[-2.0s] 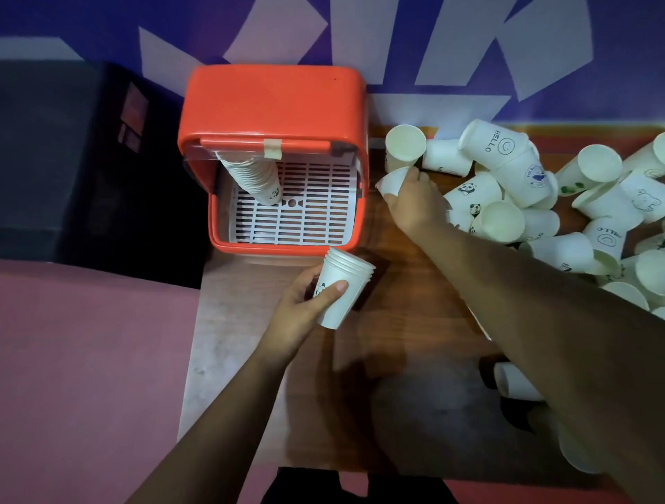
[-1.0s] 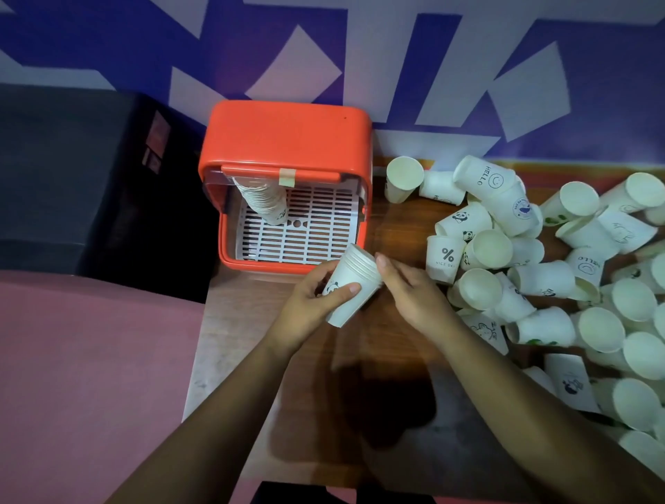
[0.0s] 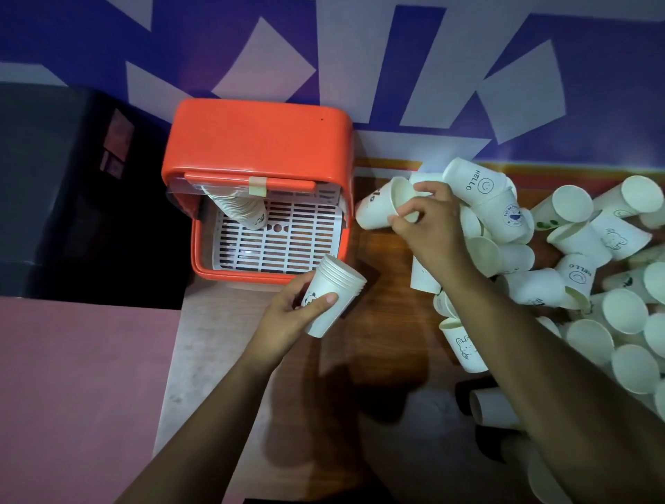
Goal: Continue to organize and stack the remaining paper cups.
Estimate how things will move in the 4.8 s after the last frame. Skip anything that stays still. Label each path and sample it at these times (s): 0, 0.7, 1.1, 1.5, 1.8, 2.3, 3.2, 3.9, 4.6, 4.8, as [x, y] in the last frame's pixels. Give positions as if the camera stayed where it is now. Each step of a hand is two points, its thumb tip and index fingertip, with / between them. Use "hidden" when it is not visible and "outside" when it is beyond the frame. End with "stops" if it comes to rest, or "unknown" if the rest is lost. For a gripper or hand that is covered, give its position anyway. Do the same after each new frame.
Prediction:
stack of white paper cups: [331, 295] [382, 318] [358, 346] [356, 374] [390, 400] [436, 402] [412, 383] [437, 388] [401, 411] [394, 419]
paper cup with percent sign: [424, 276] [424, 276] [427, 288] [429, 331] [457, 411] hidden hidden hidden hidden hidden
white paper cup with faint print: [444, 304] [444, 304] [444, 304] [444, 304] [444, 304] [468, 305] [441, 278] hidden hidden hidden
paper cup with rabbit drawing: [464, 345] [464, 345] [464, 345] [464, 345] [464, 345] [464, 345] [464, 345] [464, 345] [444, 382] [443, 378]
paper cup with percent sign: [501, 315] [501, 315] [501, 315] [501, 315] [501, 315] [501, 315] [501, 315] [492, 308] [478, 313] [478, 313]
left hand: [335, 295]/[330, 269] [386, 326]/[381, 289] [362, 353]/[356, 316] [366, 384]/[355, 343] [394, 424]/[389, 372] [449, 419]/[432, 371] [429, 399]/[403, 352] [446, 406]/[432, 358] [414, 423]/[395, 384] [408, 431]/[389, 388]
right hand: [391, 218]/[396, 220] [426, 269]/[432, 256] [430, 266]/[428, 264] [449, 305]/[447, 307] [461, 380]/[458, 381] [492, 346]/[491, 333] [483, 294]/[483, 293] [488, 336]/[485, 315] [449, 412]/[431, 352] [443, 404]/[431, 352]

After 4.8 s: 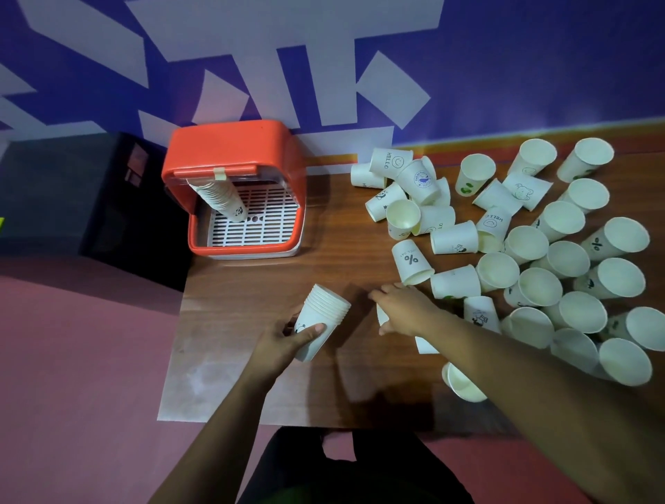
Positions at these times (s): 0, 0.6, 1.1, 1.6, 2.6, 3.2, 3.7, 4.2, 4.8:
stack of white paper cups: [319, 322] [332, 334] [346, 344] [340, 352] [382, 372] [414, 352] [429, 353] [393, 326] [355, 292]
white paper cup: [463, 382] [463, 382] [463, 382] [458, 381] [439, 345] hidden hidden hidden hidden
paper cup with green print: [531, 375] [531, 375] [531, 375] [531, 375] [531, 375] [528, 377] [484, 358] hidden hidden
left hand: [325, 326]/[319, 305] [331, 349]/[334, 317] [341, 360]/[349, 325] [334, 364]/[342, 336] [372, 387]/[384, 353] [413, 363]/[416, 335] [421, 379]/[428, 341] [388, 346]/[390, 314] [356, 305]/[350, 281]
right hand: [380, 331]/[371, 294] [392, 282]/[387, 281] [385, 330]/[397, 327] [447, 409]/[452, 412] [442, 366]/[448, 364] [526, 408]/[527, 399] [483, 371]/[492, 374] [438, 309]/[449, 305] [415, 282]/[431, 274]

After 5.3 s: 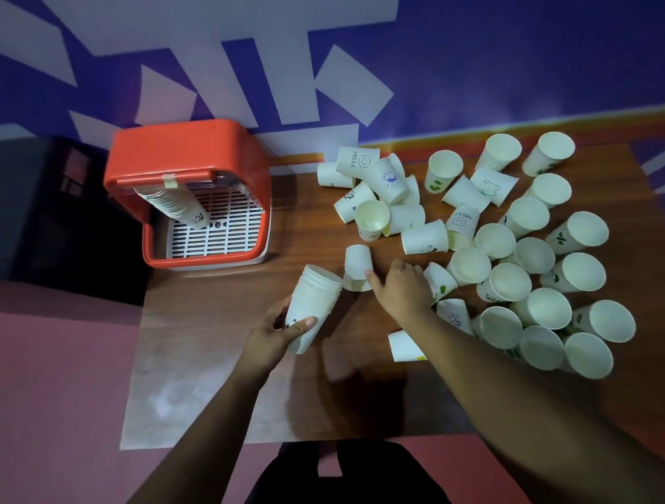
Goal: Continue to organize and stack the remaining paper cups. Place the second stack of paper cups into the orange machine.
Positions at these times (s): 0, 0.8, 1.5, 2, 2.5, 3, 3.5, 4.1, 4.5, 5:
stack of white paper cups: [312, 307] [309, 314] [353, 328] [333, 326] [318, 327] [318, 330] [291, 315] [195, 219] [214, 215] [224, 201]
paper cup with percent sign: [357, 267] [351, 294] hidden hidden hidden hidden hidden hidden hidden hidden
paper cup with yellow mark: [406, 347] [406, 347] [406, 347] [393, 323] [366, 309] [339, 311] hidden hidden hidden hidden
paper cup with black drawing: [454, 315] [454, 315] [452, 315] [399, 327] stops
left hand: [314, 319]/[306, 293] [304, 343]/[299, 307] [347, 351]/[346, 319] [328, 349]/[327, 322] [307, 357]/[308, 320] [310, 358]/[312, 319] [283, 330]/[284, 297] [194, 244]/[188, 216] [202, 235]/[202, 211] [211, 211]/[214, 198]
right hand: [371, 269]/[397, 271] [359, 310]/[355, 274] [433, 327]/[445, 330] [413, 323]/[413, 330] [383, 304]/[384, 301] [349, 316]/[346, 308] [302, 296]/[318, 271] [198, 237]/[211, 198] [215, 235]/[223, 218] [226, 212]/[232, 203]

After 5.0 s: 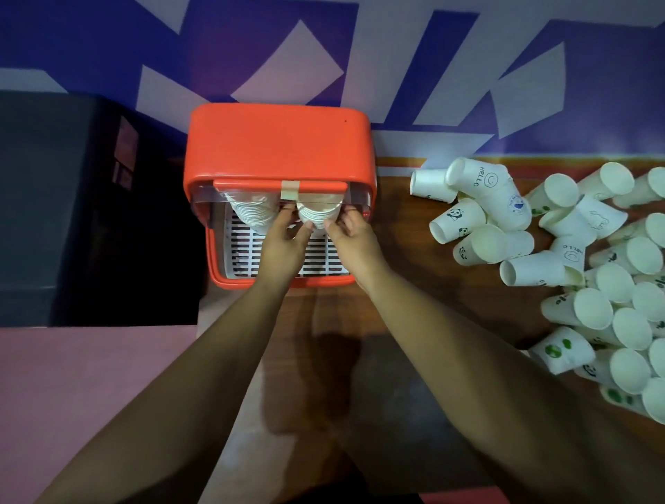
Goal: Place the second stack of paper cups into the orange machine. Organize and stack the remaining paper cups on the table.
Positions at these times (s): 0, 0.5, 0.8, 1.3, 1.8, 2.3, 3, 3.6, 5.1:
white paper cup with yellowish inside: [481, 245] [481, 245] [481, 245] [491, 244] [476, 273] [462, 339] [497, 377] [481, 364] [493, 376]
white paper cup with small dark logo: [533, 269] [533, 269] [533, 269] [528, 267] [511, 273] [516, 322] [483, 344] [458, 348] hidden
left hand: [311, 223]/[309, 205] [313, 247]/[312, 240] [417, 275]/[421, 272] [495, 273]/[487, 232] [484, 298]/[474, 247] [468, 372]/[459, 317] [494, 370]/[501, 329] [454, 370]/[454, 336] [552, 405]/[545, 345]
right hand: [326, 224]/[328, 212] [375, 260]/[374, 244] [519, 290]/[526, 276] [528, 287]/[534, 263] [548, 281]/[552, 266] [559, 336]/[557, 331] [498, 378]/[499, 373] [482, 383]/[491, 338] [587, 378]/[553, 386]

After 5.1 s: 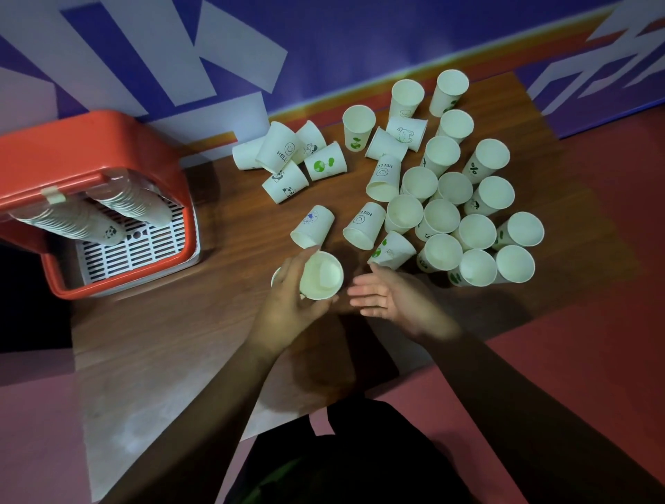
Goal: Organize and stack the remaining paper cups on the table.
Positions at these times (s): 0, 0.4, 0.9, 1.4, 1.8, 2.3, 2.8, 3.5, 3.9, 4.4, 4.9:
paper cup with black drawing: [320, 275] [276, 264] [288, 286] hidden hidden hidden hidden hidden hidden hidden hidden
paper cup with green globe print: [392, 251] [388, 252] [372, 278] [284, 270] [276, 276] [290, 289] hidden hidden hidden hidden hidden
paper cup with HELLO smiley: [365, 225] [365, 225] [365, 225] [365, 225] [365, 225] [356, 229] [347, 251] [292, 264] [289, 294] hidden hidden
paper cup with blue logo: [312, 227] [312, 227] [312, 227] [312, 227] [312, 227] [312, 227] [310, 226] [223, 246] [243, 268] [279, 297] hidden
left hand: [336, 298]/[317, 251] [292, 278]/[267, 241] [303, 305]/[282, 262] [283, 280]/[274, 244] [282, 294]/[268, 261] [282, 270]/[265, 248] [315, 231]/[290, 226] [221, 255]/[204, 234] [246, 282]/[224, 250] [286, 313]/[287, 276] [286, 293]/[281, 256]
right hand: [371, 267]/[354, 284] [383, 250]/[393, 261] [368, 286]/[378, 288] [294, 295]/[305, 256] [332, 263]/[334, 235] [363, 256]/[347, 221] [355, 266]/[351, 236] [290, 285]/[300, 239] [294, 316]/[298, 273] [287, 324]/[293, 292] [347, 310]/[358, 284]

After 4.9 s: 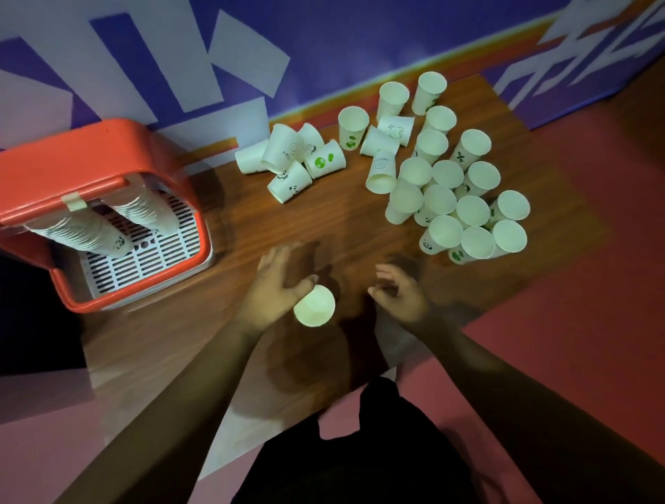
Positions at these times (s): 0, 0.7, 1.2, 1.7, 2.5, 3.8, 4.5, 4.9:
white paper cup with black print: [441, 234] [441, 234] [438, 234] [340, 255] [312, 299] hidden hidden hidden
paper cup with green leaf print: [473, 245] [476, 244] [475, 247] [404, 239] [330, 283] hidden hidden hidden
white paper cup: [507, 238] [507, 238] [507, 238] [507, 238] [507, 238] [507, 235] [498, 241] [479, 234]
white paper cup: [472, 212] [472, 212] [472, 212] [472, 212] [472, 212] [472, 212] [481, 218] [447, 207]
left hand: [315, 276]/[305, 244] [465, 258]/[439, 213] [455, 251]/[432, 220] [368, 268]/[326, 244] [309, 312]/[292, 267] [456, 224]/[443, 197] [487, 231]/[483, 192] [465, 225]/[448, 185]
right hand: [370, 290]/[375, 266] [484, 266]/[483, 256] [487, 259]/[489, 263] [411, 249]/[421, 246] [332, 306]/[330, 254] [506, 232]/[531, 215] [501, 246]/[520, 234] [482, 246]/[504, 220]

